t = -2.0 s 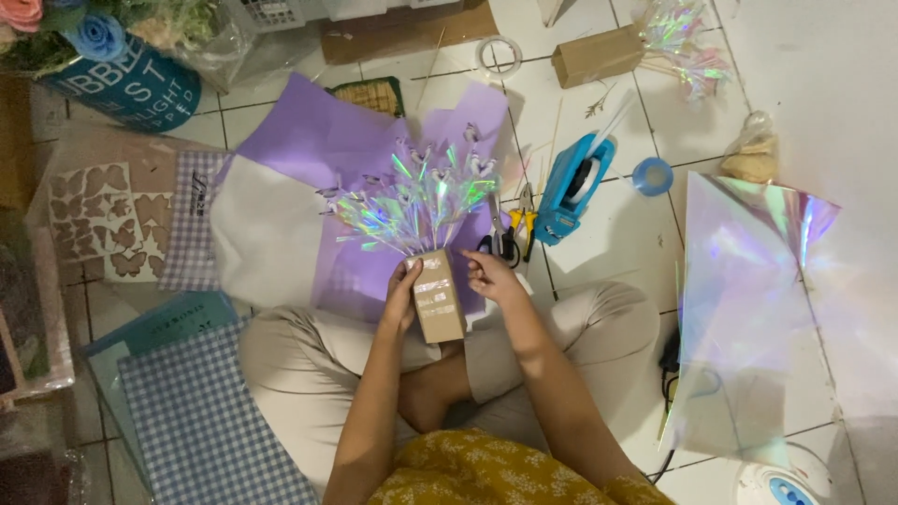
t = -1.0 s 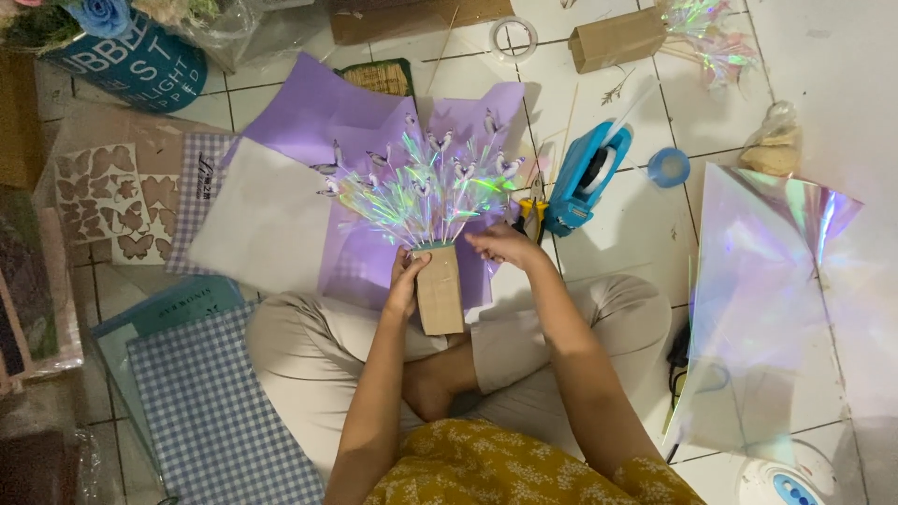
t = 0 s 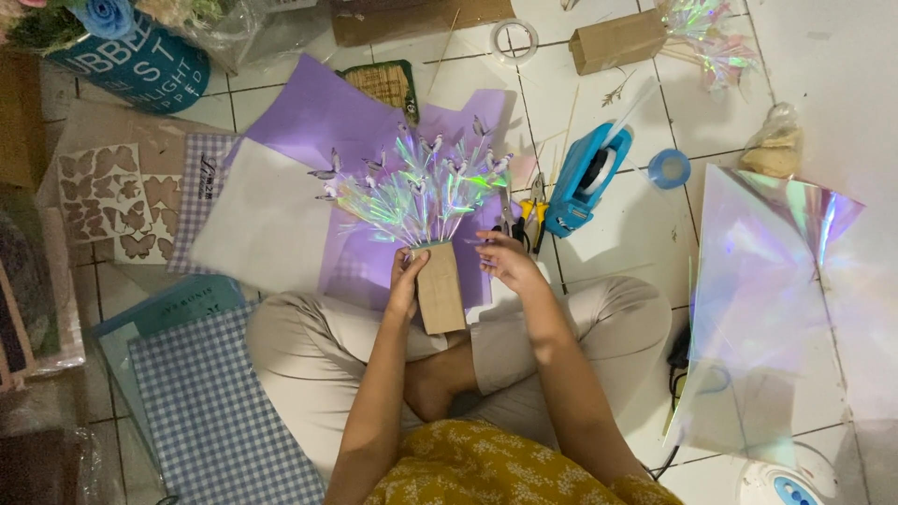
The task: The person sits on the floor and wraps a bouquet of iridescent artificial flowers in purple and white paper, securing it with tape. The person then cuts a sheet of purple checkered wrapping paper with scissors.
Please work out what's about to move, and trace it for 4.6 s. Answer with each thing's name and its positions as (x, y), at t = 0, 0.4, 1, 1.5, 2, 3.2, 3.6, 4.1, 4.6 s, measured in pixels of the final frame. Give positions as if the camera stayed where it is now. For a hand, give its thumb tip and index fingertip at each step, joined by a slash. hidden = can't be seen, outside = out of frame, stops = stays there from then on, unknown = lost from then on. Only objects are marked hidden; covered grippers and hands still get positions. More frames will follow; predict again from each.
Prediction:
right hand: (475, 250)/(476, 235) (478, 248)/(481, 237) (475, 242)/(478, 241) (495, 229)/(497, 226) (477, 236)/(473, 227) (475, 245)/(471, 247) (471, 240)/(469, 242) (475, 247)/(476, 243) (465, 249)/(469, 243)

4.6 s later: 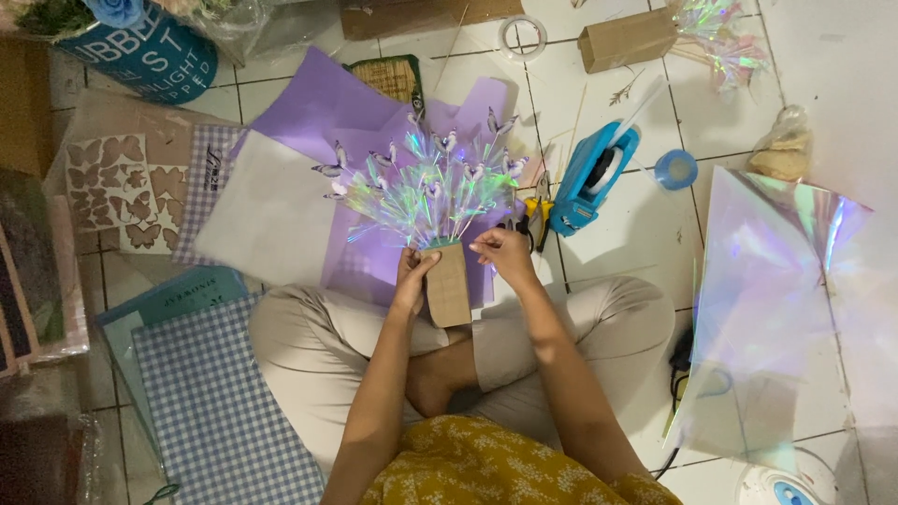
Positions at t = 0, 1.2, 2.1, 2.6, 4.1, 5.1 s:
right hand: (471, 248)/(475, 242) (459, 250)/(459, 247) (455, 270)/(444, 246) (444, 268)/(468, 243) (564, 237)/(577, 231) (585, 223)/(586, 226)

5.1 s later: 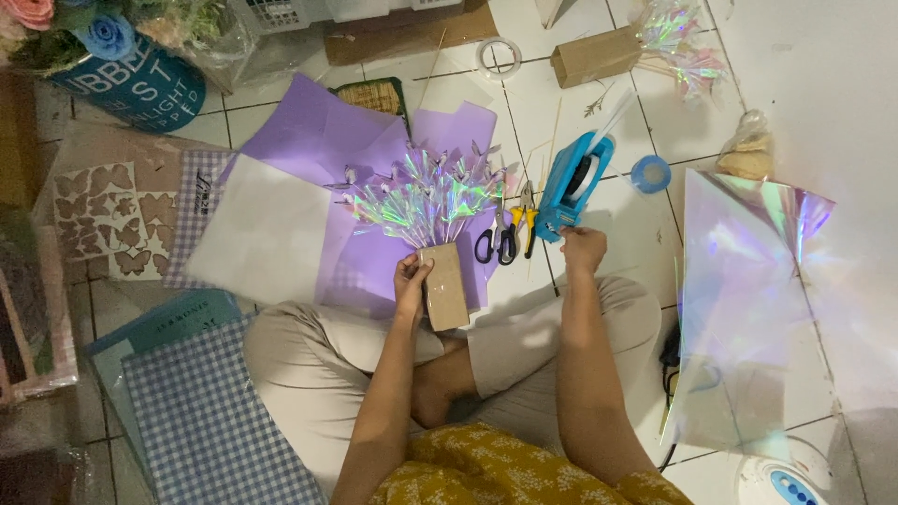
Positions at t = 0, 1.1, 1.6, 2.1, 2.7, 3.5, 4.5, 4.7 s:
left hand: (433, 259)/(418, 255) (434, 261)/(420, 249) (419, 249)/(410, 246) (412, 247)/(405, 249) (408, 254)/(412, 263) (406, 255)/(411, 266) (410, 256)/(414, 259) (416, 256)/(416, 261)
right hand: (563, 230)/(564, 233) (405, 256)/(373, 272) (406, 255)/(374, 268) (409, 251)/(372, 262) (419, 256)/(423, 254) (431, 250)/(430, 250) (417, 286)/(421, 259) (423, 294)/(427, 259)

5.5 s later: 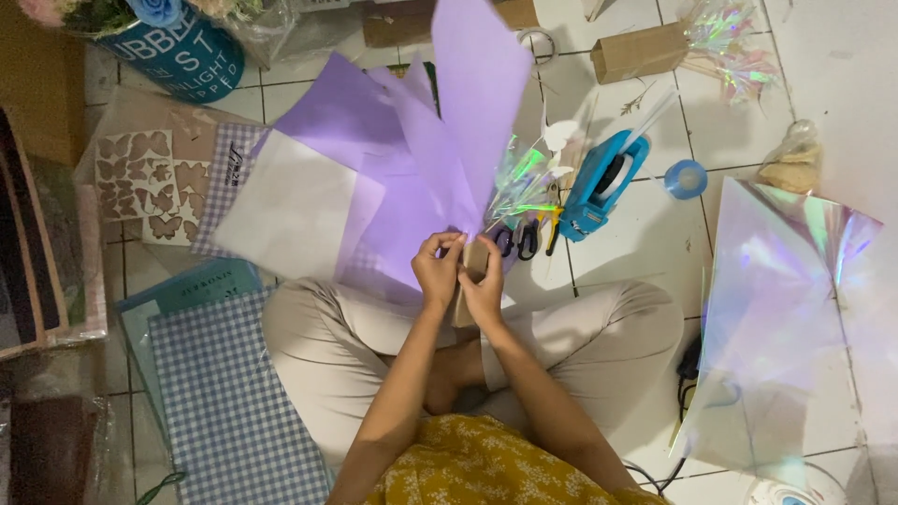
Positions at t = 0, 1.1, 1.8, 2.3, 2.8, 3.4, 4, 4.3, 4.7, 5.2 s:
iridescent flower bouquet with cardboard base and purple paper: (477, 196) (483, 195) (480, 195) (481, 197) (482, 191) (487, 188) (456, 203) (448, 196) (457, 199) (451, 206)
left hand: (466, 240)/(460, 237) (462, 235)/(456, 229) (451, 234)/(445, 231) (445, 230)/(439, 231) (459, 240)/(460, 233) (477, 246)/(463, 223) (445, 251)/(439, 236) (448, 254)/(429, 234) (460, 246)/(447, 225) (445, 261)/(430, 237)
right hand: (459, 268)/(480, 234) (462, 268)/(485, 237) (466, 262)/(486, 238) (465, 263)/(486, 239) (479, 253)/(493, 234) (475, 258)/(502, 233) (450, 261)/(475, 233) (458, 262)/(469, 237) (459, 261)/(484, 239) (470, 239)/(481, 234)

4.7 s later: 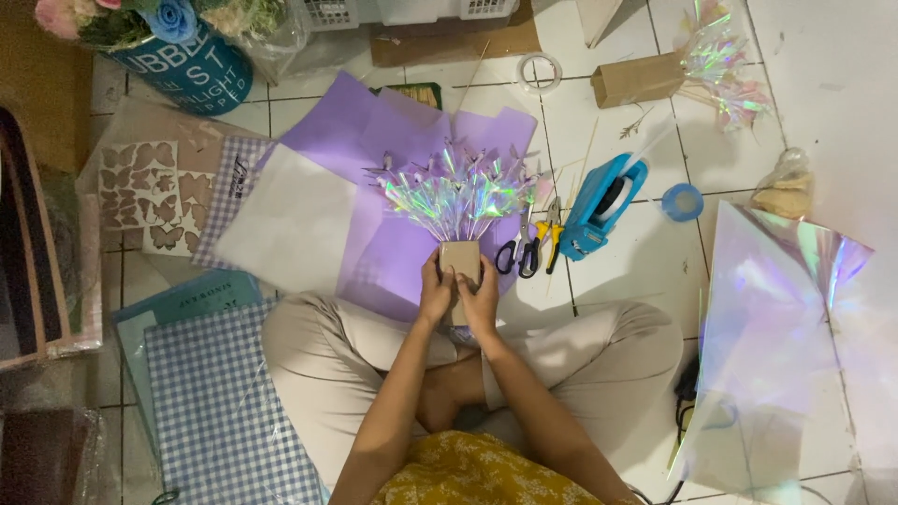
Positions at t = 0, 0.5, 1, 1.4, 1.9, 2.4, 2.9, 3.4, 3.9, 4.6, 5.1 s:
iridescent flower bouquet with cardboard base and purple paper: (457, 215) (451, 220) (448, 221) (446, 222) (500, 184) (525, 182) stops
pack of purple checkered wrapping paper: (229, 199) (229, 199) (229, 199) (229, 199) (229, 199) (229, 199) (229, 199) (229, 199) (235, 205) (325, 259) (319, 255)
white paper sheet: (289, 220) (289, 220) (289, 220) (289, 220) (289, 220) (289, 220) (289, 220) (289, 220) (279, 214) (285, 216) (267, 223)
left hand: (459, 260)/(446, 240) (444, 275)/(429, 251) (446, 278)/(429, 256) (445, 273)/(431, 262) (367, 267)/(353, 248) (382, 279)/(380, 259) (419, 290)/(407, 268) (408, 279)/(403, 258) (382, 292)/(366, 243) (394, 275)/(365, 273) (384, 279)/(375, 263)
right hand: (458, 275)/(483, 254) (469, 254)/(480, 249) (469, 261)/(471, 251) (449, 278)/(474, 251) (477, 258)/(528, 224) (428, 311)/(419, 283) (436, 298)/(435, 259) (454, 287)/(430, 252) (421, 319)/(406, 279) (444, 282)/(439, 266) (444, 296)/(422, 278)

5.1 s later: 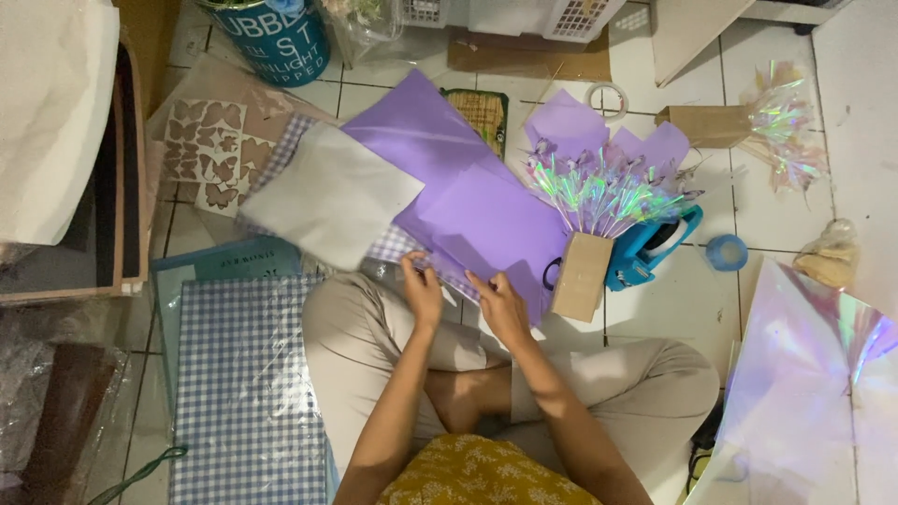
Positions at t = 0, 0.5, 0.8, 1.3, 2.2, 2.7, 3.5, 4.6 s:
pack of purple checkered wrapping paper: (373, 236) (361, 241) (383, 237) (438, 210) (426, 180) (424, 177) stops
white paper sheet: (333, 195) (312, 190) stops
left hand: (431, 271)/(426, 253) (394, 255)/(401, 258) (441, 236)/(450, 241) (375, 249)/(376, 238) (466, 283)/(474, 246) (489, 301)/(481, 266) (475, 288)/(470, 261) (464, 276)/(484, 257)
right hand: (485, 298)/(468, 277) (536, 281)/(492, 269) (506, 311)/(490, 334) (535, 242)/(539, 232) (497, 284)/(495, 258) (504, 288)/(512, 273) (490, 284)/(493, 271) (509, 252)/(514, 253)

